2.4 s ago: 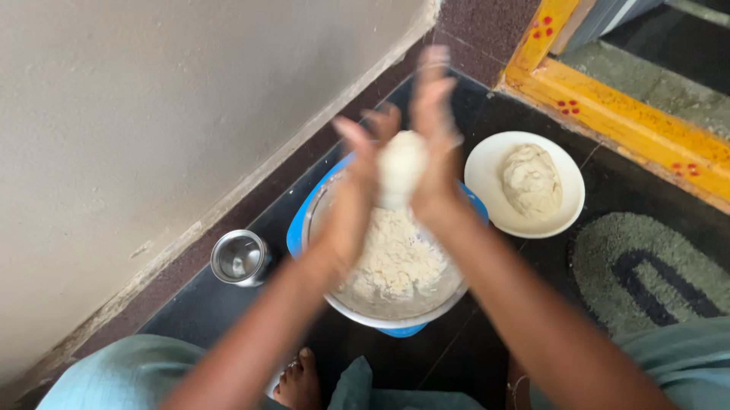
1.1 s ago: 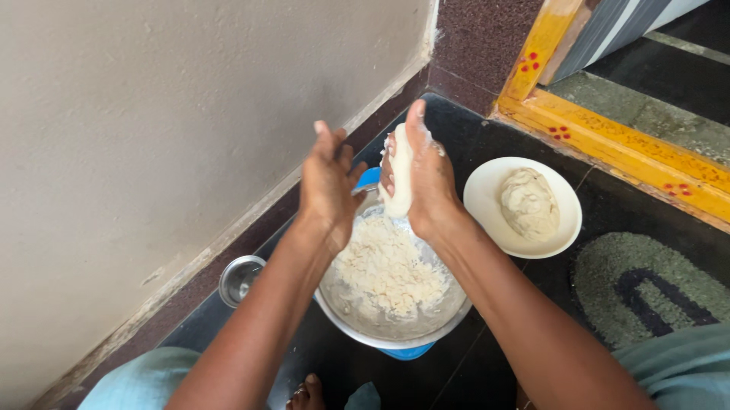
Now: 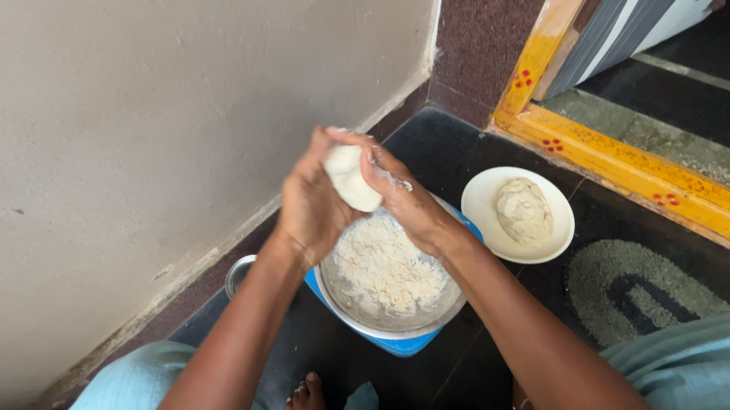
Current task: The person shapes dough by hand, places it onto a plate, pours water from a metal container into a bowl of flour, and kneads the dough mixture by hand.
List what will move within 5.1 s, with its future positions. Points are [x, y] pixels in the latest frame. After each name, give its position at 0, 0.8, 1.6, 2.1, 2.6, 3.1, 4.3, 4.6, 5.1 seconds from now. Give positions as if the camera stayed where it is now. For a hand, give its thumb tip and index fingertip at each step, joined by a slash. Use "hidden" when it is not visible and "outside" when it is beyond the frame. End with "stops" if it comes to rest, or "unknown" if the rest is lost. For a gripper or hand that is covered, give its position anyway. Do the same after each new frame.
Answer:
smooth white dough ball: [352, 178] [362, 177] [337, 172] [340, 178] [380, 165] [343, 175] [373, 168] [348, 169] [385, 172]
left hand: [326, 139]/[348, 134] [314, 136]/[352, 139] [343, 171]/[342, 143] [305, 124]/[314, 116] [352, 144]/[374, 161] [347, 182]/[346, 159] [377, 179]/[375, 160] [350, 162]/[354, 149] [393, 206]/[382, 162]
right hand: [362, 153]/[338, 132] [353, 168]/[353, 154] [370, 144]/[361, 118] [346, 168]/[336, 129] [380, 157]/[380, 116] [365, 148]/[352, 113] [380, 160]/[379, 97] [351, 179]/[342, 114] [384, 165]/[370, 153]

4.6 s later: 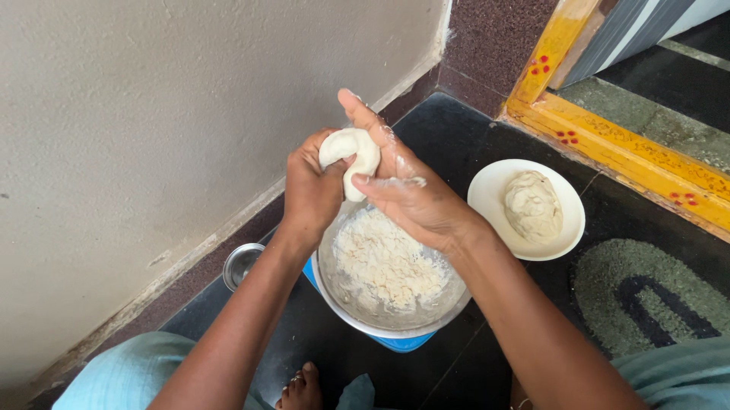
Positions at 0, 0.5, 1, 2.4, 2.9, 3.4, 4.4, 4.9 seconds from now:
smooth white dough ball: [351, 159] [393, 164] [352, 146] [382, 166] [364, 157] [369, 164] [400, 156] [370, 156]
left hand: [354, 152]/[359, 138] [398, 203]/[389, 154] [354, 154]/[345, 124] [374, 152]/[373, 126] [372, 157]/[378, 129] [365, 152]/[373, 129] [402, 187]/[396, 135] [361, 165]/[360, 128]
right hand: [353, 175]/[346, 99] [391, 157]/[377, 143] [380, 142]/[364, 106] [382, 160]/[368, 122] [373, 160]/[385, 104] [364, 165]/[366, 113] [396, 152]/[391, 130] [362, 165]/[372, 107]

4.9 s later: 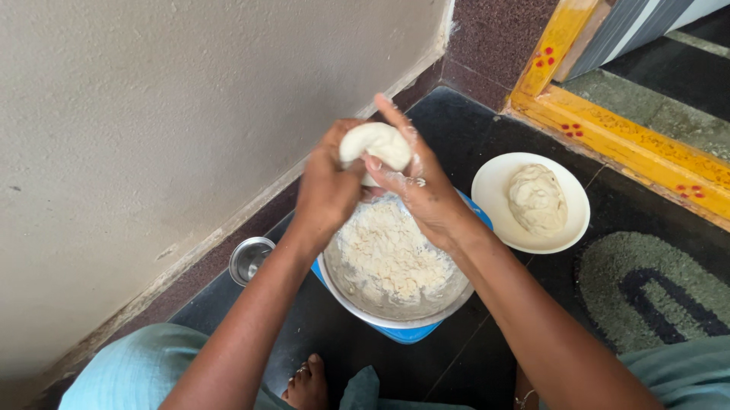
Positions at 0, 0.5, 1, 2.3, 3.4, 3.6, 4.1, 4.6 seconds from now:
smooth white dough ball: [375, 149] [495, 143] [604, 152] [536, 184] [510, 199] stops
large steel mixing bowl: [397, 251] [397, 251] [397, 251] [397, 251] [397, 251] [390, 238] [392, 239] [387, 249]
crumbly flour dough mixture: [390, 249] [390, 249] [390, 249] [390, 249] [390, 249] [369, 240] [375, 241] [387, 254]
left hand: [365, 160]/[364, 123] [401, 194]/[395, 155] [410, 203]/[419, 182] [402, 212]/[416, 197] [329, 227]/[313, 194] [338, 245]/[321, 216] [337, 249]/[320, 219] [328, 237]/[327, 229]
right hand: [366, 159]/[376, 101] [488, 138]/[489, 124] [604, 149]/[630, 141] [530, 200]/[528, 200] [413, 217]/[409, 207] [392, 276]/[390, 238] [376, 230]/[384, 204] [419, 194]/[425, 194]

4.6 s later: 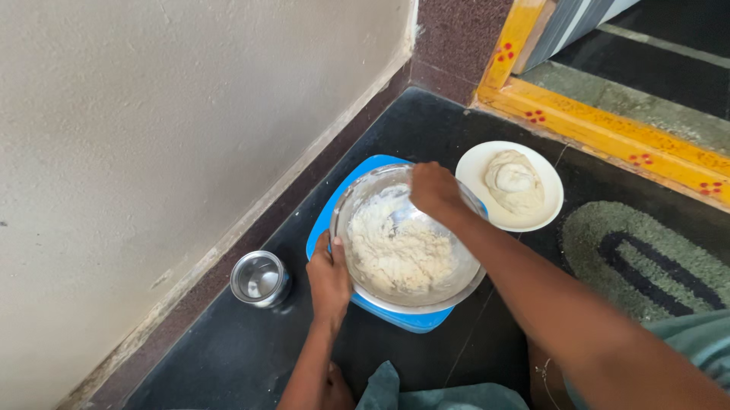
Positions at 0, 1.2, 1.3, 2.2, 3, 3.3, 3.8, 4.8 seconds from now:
left hand: [337, 240]/[333, 232] [333, 238]/[323, 225] stops
right hand: [414, 186]/[419, 186] [389, 279]/[384, 244] [393, 248]/[391, 221] [399, 267]/[384, 263] [396, 290]/[375, 277] [436, 254]/[411, 247] [436, 259]/[415, 251] [406, 248]/[390, 221]

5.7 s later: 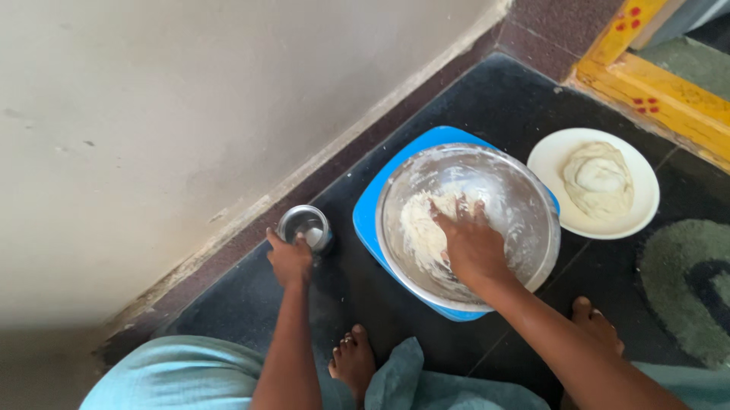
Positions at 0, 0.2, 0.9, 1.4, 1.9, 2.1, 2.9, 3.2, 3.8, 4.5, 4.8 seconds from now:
small steel water pot: [306, 229] [306, 229] [291, 176] [322, 142] [405, 174] [414, 169] [422, 152] [422, 148] [426, 153] [418, 152] [420, 149]
crumbly flour dough mixture: [432, 227] [430, 224] [428, 229] [427, 230] [438, 254] stops
left hand: [302, 235]/[265, 229] [303, 239]/[277, 230] [291, 192]/[270, 169] [309, 146]/[285, 103] [380, 167]/[374, 120] [396, 172]/[406, 121] [402, 186]/[436, 125] [400, 185]/[437, 124] [398, 182]/[439, 126] [392, 178]/[433, 117] [396, 178]/[432, 119]
right hand: [446, 252]/[430, 205] [447, 251]/[430, 204] [446, 252]/[428, 204] [450, 232]/[434, 199] [453, 217]/[449, 206] [450, 209]/[441, 200] [437, 192]/[430, 193] [430, 193]/[423, 195] [433, 202]/[427, 194] [432, 210]/[418, 207] [437, 212]/[418, 206]

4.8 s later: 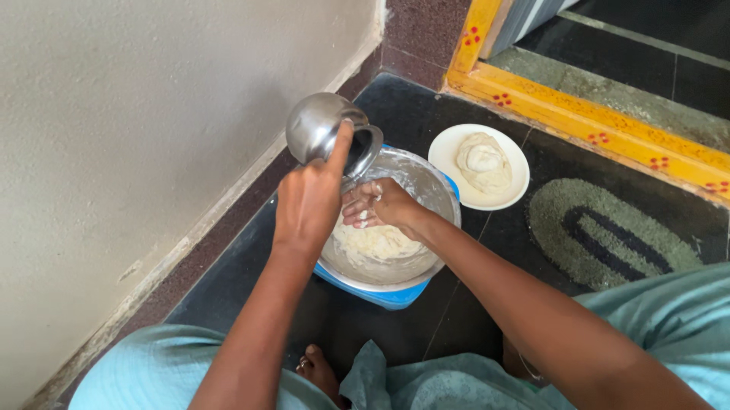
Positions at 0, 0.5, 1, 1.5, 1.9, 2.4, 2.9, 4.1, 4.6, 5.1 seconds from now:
small steel water pot: [332, 136] [324, 139] [325, 146] [327, 149] [332, 149] [337, 145] [339, 145] [321, 148] [252, 156] [224, 193]
crumbly flour dough mixture: [378, 237] [360, 227] [357, 232] [368, 227] [371, 230] [370, 237] [370, 237] [359, 230] [352, 226] [368, 225]
left hand: [321, 179]/[341, 120] [314, 157]/[305, 115] [316, 165]/[311, 123] [320, 172]/[317, 124] [324, 176]/[325, 129] [326, 181]/[338, 130] [327, 186]/[345, 132] [308, 170]/[307, 125] [240, 175]/[206, 148] [212, 213]/[184, 191]
right hand: [367, 207]/[349, 206] [385, 256]/[376, 209] [367, 238]/[346, 207] [380, 212]/[384, 189] [373, 211]/[385, 194] [364, 208]/[355, 199] [360, 201]/[352, 201] [374, 236]/[370, 201] [365, 233]/[357, 194] [385, 202]/[381, 186]

